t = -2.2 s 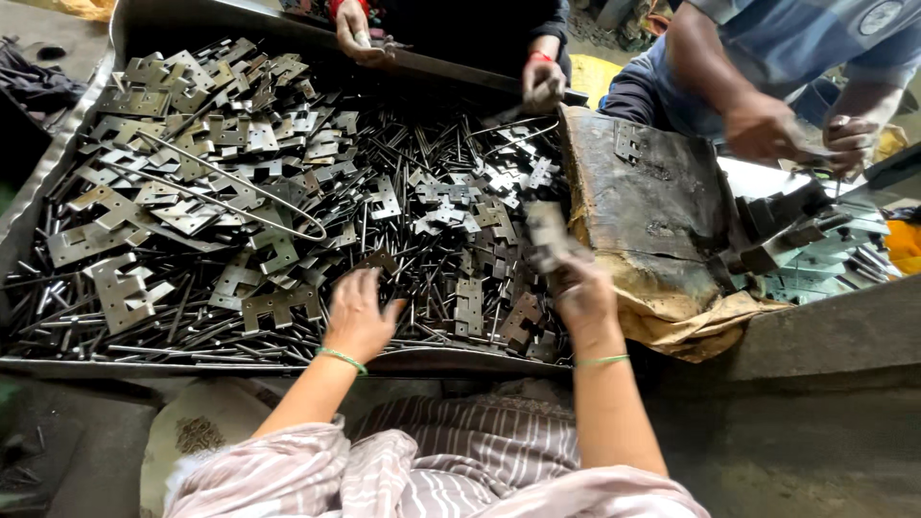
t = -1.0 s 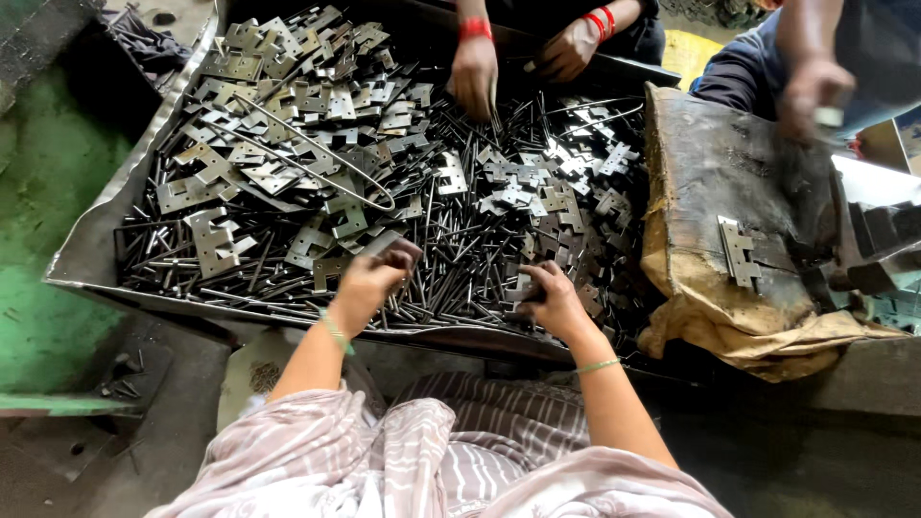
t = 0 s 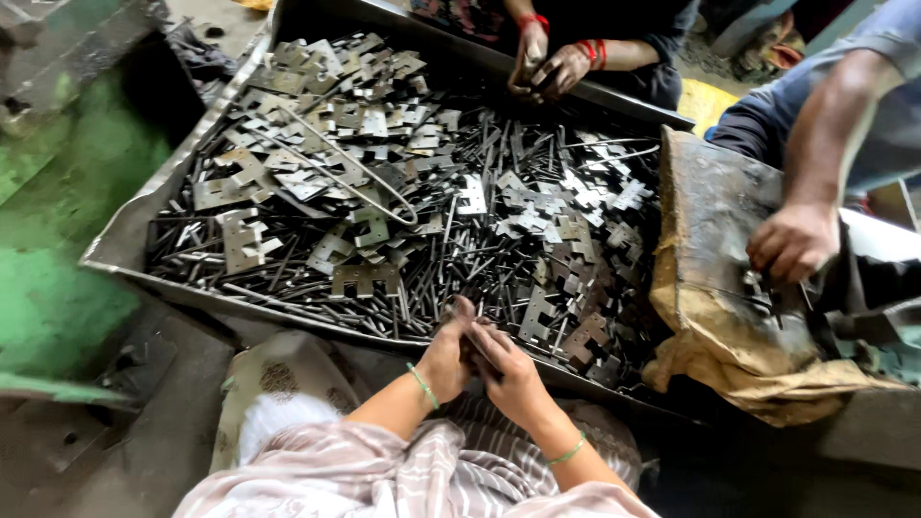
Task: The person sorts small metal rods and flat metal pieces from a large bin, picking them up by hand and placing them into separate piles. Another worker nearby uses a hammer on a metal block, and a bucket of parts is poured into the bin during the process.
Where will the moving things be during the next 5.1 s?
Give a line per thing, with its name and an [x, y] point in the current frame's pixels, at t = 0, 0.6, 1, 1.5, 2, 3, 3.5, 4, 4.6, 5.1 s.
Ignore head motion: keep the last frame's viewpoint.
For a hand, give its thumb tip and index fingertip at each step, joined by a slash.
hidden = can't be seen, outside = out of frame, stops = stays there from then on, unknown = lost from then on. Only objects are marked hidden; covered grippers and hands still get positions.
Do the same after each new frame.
steel hinge leaf: [466, 331] [745, 286] [739, 293] hidden hidden hidden hidden hidden hidden hidden
steel hinge leaf: [481, 350] [760, 294] [756, 299] hidden hidden hidden hidden hidden hidden hidden
steel hinge leaf: hidden [390, 255] [373, 256] [414, 277] [443, 292] [492, 260] [442, 308] [657, 291] [756, 298] [756, 298]
steel hinge leaf: hidden hidden hidden [574, 313] [562, 329] [491, 331] [446, 332] [666, 299] [779, 302] [779, 302]
steel hinge leaf: hidden hidden hidden hidden hidden hidden hidden [371, 235] [445, 279] [461, 248]
left hand: [461, 308]/[477, 310] [398, 280]/[393, 269] [357, 231]/[370, 229] [424, 293]/[433, 262] [428, 304]/[426, 290] [522, 277]/[513, 255] [450, 280]/[466, 287] [396, 273]/[380, 239] [428, 268]/[430, 260] [461, 263]/[466, 257]
right hand: [482, 358]/[482, 323] [738, 304]/[761, 270] [518, 328]/[546, 277] [557, 315]/[567, 305] [594, 324]/[598, 318] [481, 261]/[495, 248] [468, 325]/[454, 293] [666, 305]/[681, 282] [590, 316]/[609, 293] [567, 332]/[573, 320]

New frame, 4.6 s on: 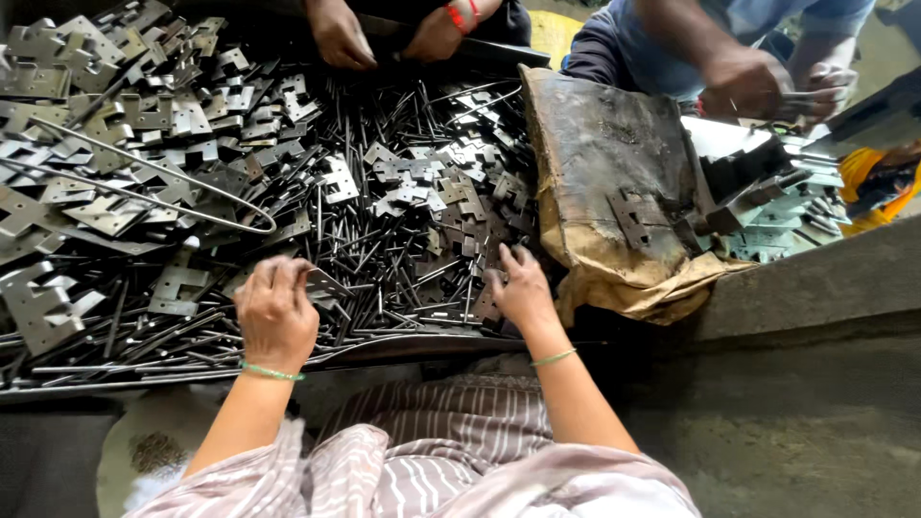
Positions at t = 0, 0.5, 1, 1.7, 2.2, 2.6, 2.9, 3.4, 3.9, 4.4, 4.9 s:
steel hinge leaf: [319, 286] [330, 245] [379, 291] [359, 317] [486, 253] [637, 203] [638, 222] [638, 222] hidden hidden hidden
steel hinge leaf: [489, 299] [488, 288] [539, 278] [477, 289] [495, 268] [653, 204] [654, 214] hidden hidden hidden hidden
steel hinge leaf: hidden hidden [291, 335] [291, 335] [291, 335] [327, 311] [296, 290] [292, 317] stops
left hand: [304, 272]/[304, 263] [343, 256]/[347, 248] [363, 290]/[369, 280] [378, 292]/[384, 277] [398, 322]/[382, 286] [330, 329]/[303, 305] [309, 296]/[300, 285] [285, 319]/[289, 296] [289, 325]/[289, 301] [286, 327]/[286, 303] [290, 324]/[286, 308]
right hand: [493, 271]/[506, 244] [476, 292]/[479, 279] [571, 266]/[530, 257] [468, 304]/[477, 273] [506, 268]/[502, 249] [629, 225]/[634, 193] [471, 322]/[472, 285] [471, 324]/[473, 283] [470, 323]/[475, 290] [478, 322]/[463, 296] [476, 325]/[466, 297]

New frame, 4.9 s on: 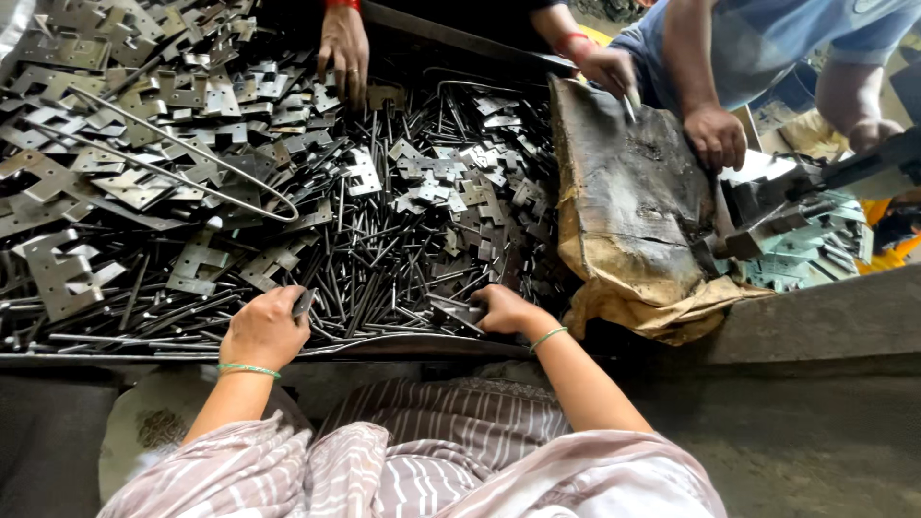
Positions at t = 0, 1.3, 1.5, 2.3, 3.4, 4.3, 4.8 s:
steel hinge leaf: [302, 304] [306, 302] [305, 299] [310, 301] [269, 274] [465, 241] [651, 213]
steel hinge leaf: [460, 312] [431, 292] [429, 288] [461, 277] [482, 252] [479, 247] [661, 223]
left hand: [302, 308]/[298, 292] [307, 307]/[302, 294] [308, 307]/[302, 293] [320, 306]/[304, 299] [298, 263]/[301, 260] [365, 330]/[347, 282] [339, 296]/[327, 281]
right hand: [482, 327]/[473, 299] [410, 322]/[440, 273] [412, 314]/[431, 282] [471, 264]/[470, 250] [491, 247]/[495, 233] [486, 264]/[482, 238] [638, 224]/[646, 213]

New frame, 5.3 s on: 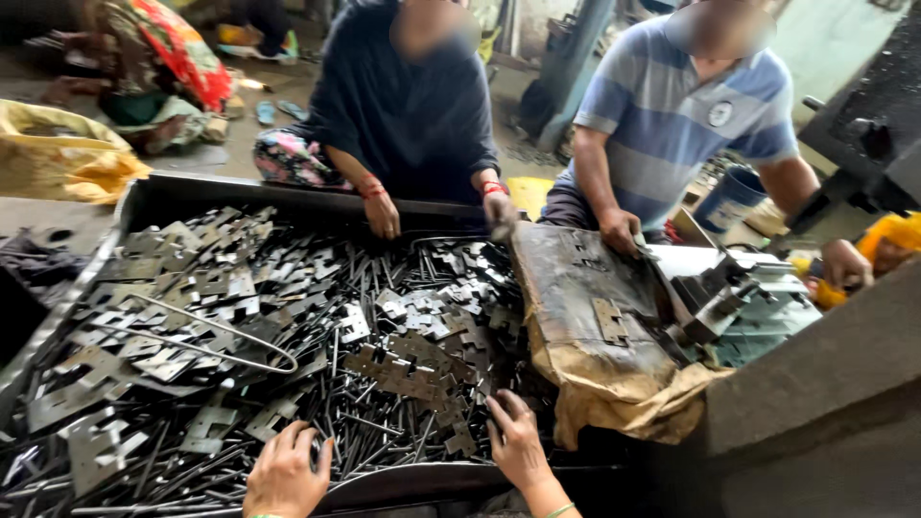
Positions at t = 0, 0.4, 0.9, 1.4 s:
left hand: [328, 444]/[312, 432] [325, 446]/[308, 434] [331, 439]/[312, 424] [365, 494]/[347, 454]
right hand: [490, 423]/[490, 397] [493, 416]/[494, 407] [498, 413]/[504, 410] [508, 406]/[514, 411]

